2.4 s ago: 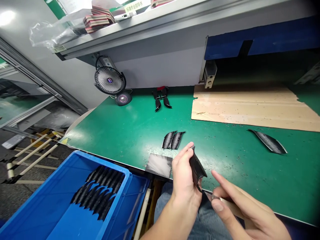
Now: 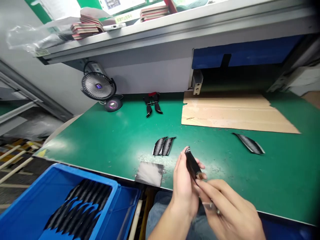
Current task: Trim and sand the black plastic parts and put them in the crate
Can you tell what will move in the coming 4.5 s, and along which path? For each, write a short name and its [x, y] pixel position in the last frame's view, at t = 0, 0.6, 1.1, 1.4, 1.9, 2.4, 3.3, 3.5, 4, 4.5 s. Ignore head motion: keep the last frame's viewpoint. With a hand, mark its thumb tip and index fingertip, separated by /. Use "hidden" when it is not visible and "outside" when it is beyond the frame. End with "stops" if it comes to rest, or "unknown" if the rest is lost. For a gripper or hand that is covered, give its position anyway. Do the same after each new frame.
curved black plastic part: [250, 143] [246, 140] [184, 176] [184, 180] [186, 189] [189, 189] [189, 182] [182, 169] [194, 177] [199, 176]
metal trimming knife: [211, 205] [286, 168] [217, 199] [213, 201] [214, 206] [217, 206] [227, 202] [265, 224] [232, 196] [251, 211]
right hand: [211, 195]/[201, 182] [260, 144]/[259, 149] [209, 196]/[198, 175] [201, 199]/[195, 177] [200, 203]/[190, 180] [204, 203]/[191, 188] [210, 207]/[199, 195] [227, 202]/[234, 208] [212, 187]/[214, 182] [230, 191]/[227, 183]

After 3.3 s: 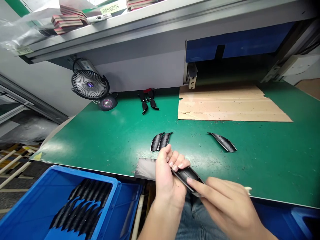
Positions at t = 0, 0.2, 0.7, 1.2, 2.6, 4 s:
curved black plastic part: [186, 176] [179, 163] [190, 171] [196, 169] [226, 148] [226, 148]
curved black plastic part: [165, 140] [165, 140] [165, 140] [165, 140] [171, 187] [159, 184]
metal trimming knife: [222, 192] [257, 209] [227, 186] [245, 198] [243, 158] [243, 158]
left hand: [168, 146]/[165, 162] [167, 146]/[164, 155] [183, 155]/[188, 163] [183, 158]/[178, 156] [158, 180]/[167, 183] [124, 158]/[128, 156]
right hand: [206, 198]/[194, 187] [221, 192]/[227, 197] [206, 179]/[208, 175] [224, 182]/[221, 175] [185, 194]/[177, 178] [160, 186]/[166, 173]

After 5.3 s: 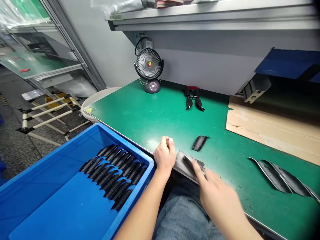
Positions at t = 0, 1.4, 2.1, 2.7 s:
curved black plastic part: [191, 167] [186, 153] [201, 177] [241, 169]
left hand: [170, 140]/[171, 141] [170, 140]/[170, 140] [171, 140]/[170, 140] [205, 141]/[202, 138]
right hand: [212, 187]/[198, 166] [200, 172]/[197, 160] [203, 176]/[199, 162] [253, 173]/[246, 167]

